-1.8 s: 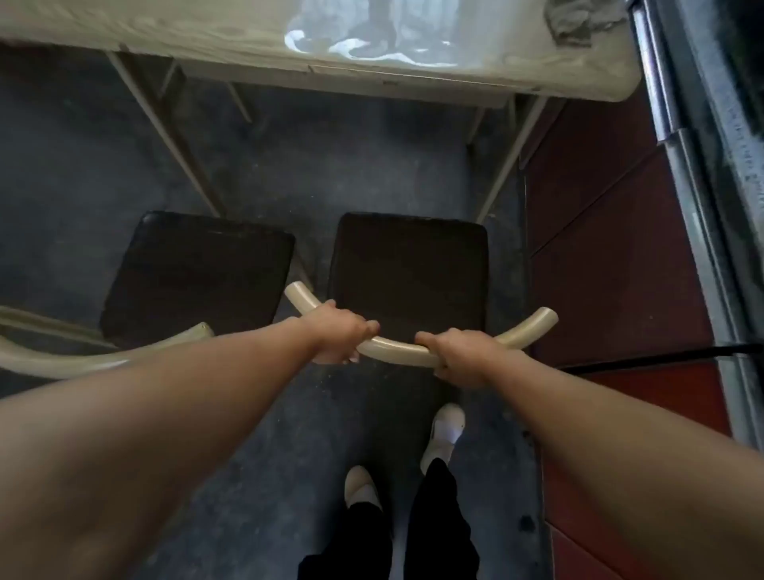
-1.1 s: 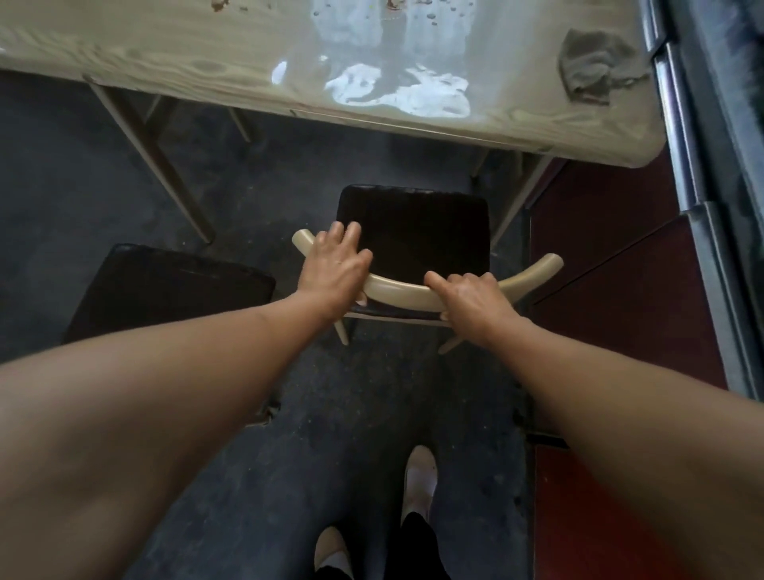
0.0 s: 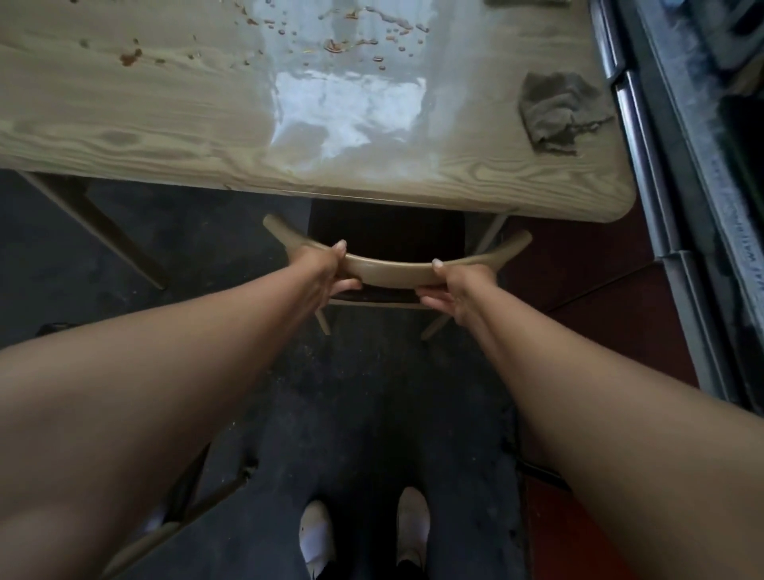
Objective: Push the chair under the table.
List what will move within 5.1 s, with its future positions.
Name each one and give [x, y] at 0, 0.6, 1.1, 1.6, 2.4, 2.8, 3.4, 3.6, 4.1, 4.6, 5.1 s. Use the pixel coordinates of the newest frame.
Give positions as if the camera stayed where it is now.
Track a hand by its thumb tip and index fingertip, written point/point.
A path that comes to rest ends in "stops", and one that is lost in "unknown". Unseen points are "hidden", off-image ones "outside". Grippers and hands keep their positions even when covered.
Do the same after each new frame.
wooden chair with dark seat: [179, 502] [179, 502] [179, 502] [179, 502] outside outside [53, 328] [67, 285] [80, 222] [80, 217] [78, 223]
left hand: [349, 245]/[338, 257] [352, 220]/[335, 239] [278, 261]/[276, 274] outside outside outside outside outside outside outside outside
right hand: [426, 262]/[434, 276] [427, 242]/[435, 258] [340, 270]/[356, 289] [67, 419]/[100, 426] outside outside outside/[19, 395] outside/[48, 332] [19, 199]/[62, 231] [46, 194]/[77, 219] [47, 197]/[70, 227]

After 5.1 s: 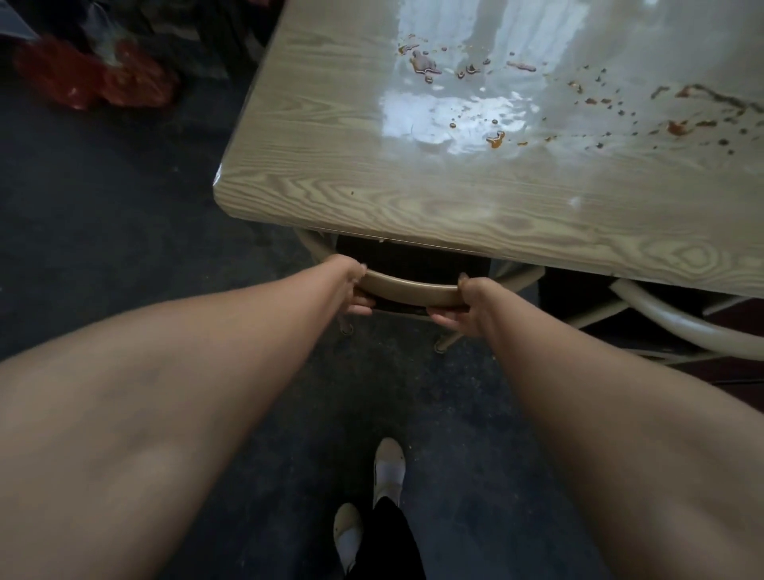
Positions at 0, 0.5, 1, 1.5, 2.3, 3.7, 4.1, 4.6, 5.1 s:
wooden chair with dark seat: [412, 282] [346, 277] [346, 277] [346, 277] hidden hidden hidden hidden hidden
left hand: [364, 266]/[359, 282] [287, 223]/[293, 244] [120, 101]/[130, 115] outside outside outside outside outside outside
right hand: [454, 275]/[448, 297] [366, 237]/[367, 250] [216, 146]/[215, 161] [188, 8]/[181, 16] outside outside outside outside outside

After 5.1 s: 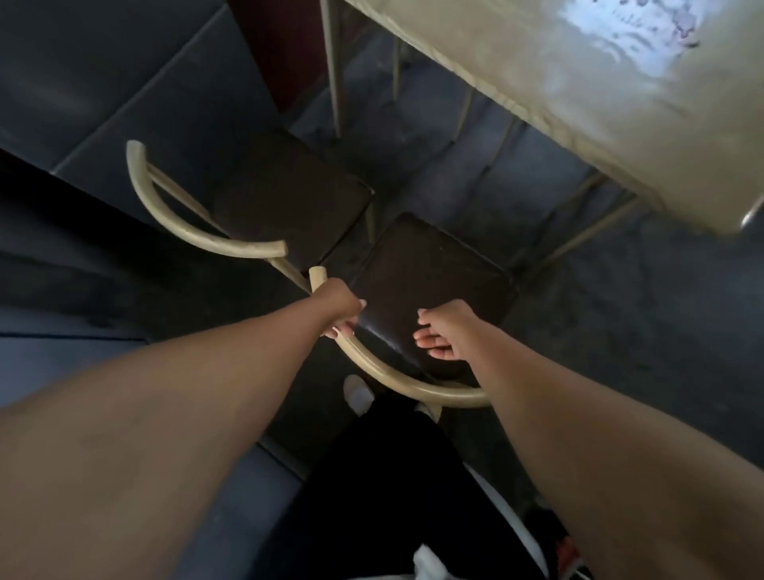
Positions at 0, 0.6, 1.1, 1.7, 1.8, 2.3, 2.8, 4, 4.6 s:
wooden chair with dark seat: [415, 311] [415, 311] [419, 309] [448, 261] [456, 246] [497, 192] [510, 190] [507, 180] [507, 180]
left hand: [364, 300]/[361, 310] [341, 325]/[326, 330] [355, 323]/[349, 327] [406, 250]/[392, 251] [415, 234]/[400, 236] [475, 151]/[466, 153] [508, 126]/[496, 136] [356, 121]/[353, 134] [161, 158]/[164, 170]
right hand: [419, 316]/[417, 324] [397, 372]/[394, 396] [399, 360]/[396, 375] [451, 291]/[462, 309] [459, 273]/[470, 292] [518, 185]/[519, 207] [548, 162]/[547, 185] [392, 123]/[387, 143] [174, 179]/[181, 210]

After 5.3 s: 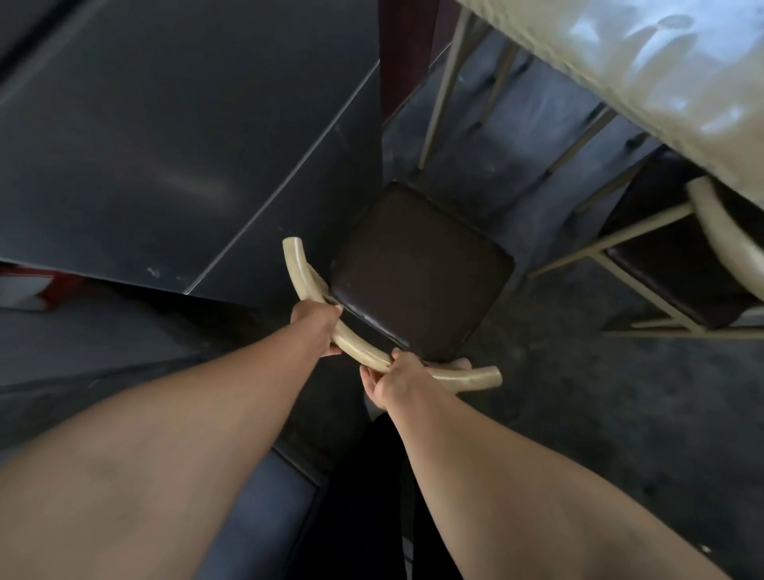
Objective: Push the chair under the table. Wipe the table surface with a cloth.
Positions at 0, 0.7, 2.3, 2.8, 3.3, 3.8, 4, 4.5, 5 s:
wooden chair with dark seat: [408, 287] [494, 204] [544, 98] [547, 77] [560, 54] [560, 54] [560, 54] hidden hidden
left hand: [345, 310]/[329, 317] [446, 183]/[413, 188] [511, 70]/[492, 84] [503, 39]/[477, 47] outside outside outside outside outside
right hand: [383, 345]/[379, 359] [495, 235]/[483, 241] [572, 120]/[564, 137] [574, 99]/[565, 122] outside outside outside outside outside

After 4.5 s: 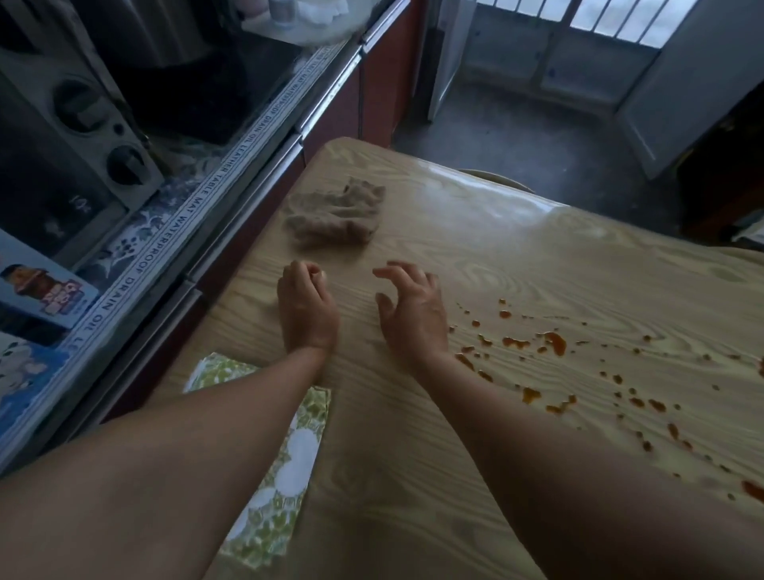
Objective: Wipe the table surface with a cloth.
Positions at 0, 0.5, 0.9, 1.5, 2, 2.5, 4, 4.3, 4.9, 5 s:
brown-grey cloth: [335, 215] [342, 231] [400, 270] [438, 271] [440, 344] [479, 283] [495, 316] [561, 299] [477, 376] [481, 394]
left hand: [319, 274]/[318, 274] [326, 275]/[324, 270] [338, 286]/[337, 282] [348, 293]/[357, 280] [408, 291]/[416, 281] [446, 259]/[432, 260] [469, 274]/[448, 284] [467, 273]/[446, 284] [482, 277]/[468, 290] [502, 284]/[488, 298]
right hand: [380, 292]/[375, 265] [338, 246]/[331, 228] [356, 274]/[364, 263] [396, 267]/[405, 239] [389, 354]/[403, 310] [447, 277]/[461, 248] [468, 320]/[484, 285] [535, 292]/[553, 266] [448, 397]/[445, 357] [462, 425]/[452, 380]

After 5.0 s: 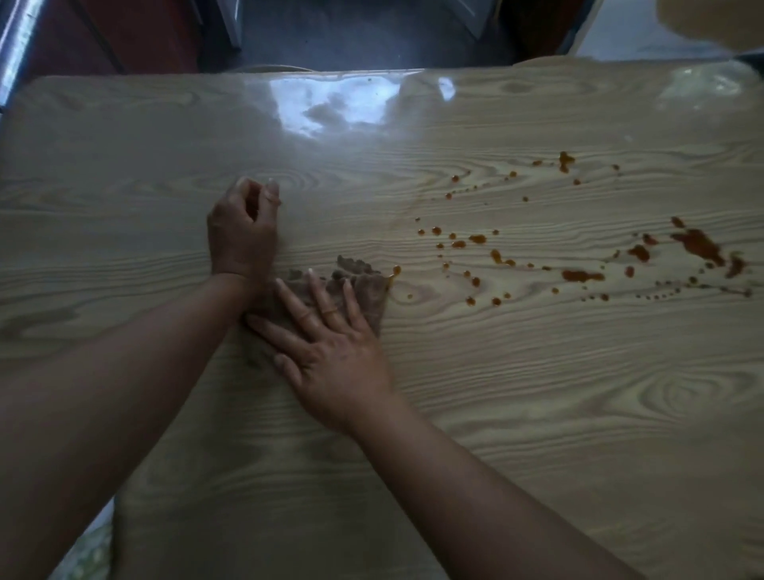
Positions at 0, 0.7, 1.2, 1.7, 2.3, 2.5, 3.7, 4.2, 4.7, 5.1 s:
brown-grey cloth: [322, 309] [395, 156] [401, 213] [434, 272] [444, 150] [467, 147] [523, 223] [532, 146] [567, 193] [566, 286]
left hand: [269, 180]/[273, 204] [324, 188]/[313, 207] [328, 189]/[316, 207] [379, 177]/[374, 198] [397, 183]/[380, 193] [398, 180]/[381, 195] [494, 184]/[473, 191] [503, 174]/[477, 178] [506, 175]/[483, 179] [517, 216]/[500, 211]
right hand: [277, 351]/[255, 310] [359, 165]/[358, 132] [360, 233]/[352, 191] [396, 302]/[380, 260] [410, 160]/[410, 126] [432, 157]/[436, 124] [479, 249]/[479, 201] [501, 156]/[497, 125] [530, 204]/[530, 167] [521, 317]/[506, 271]

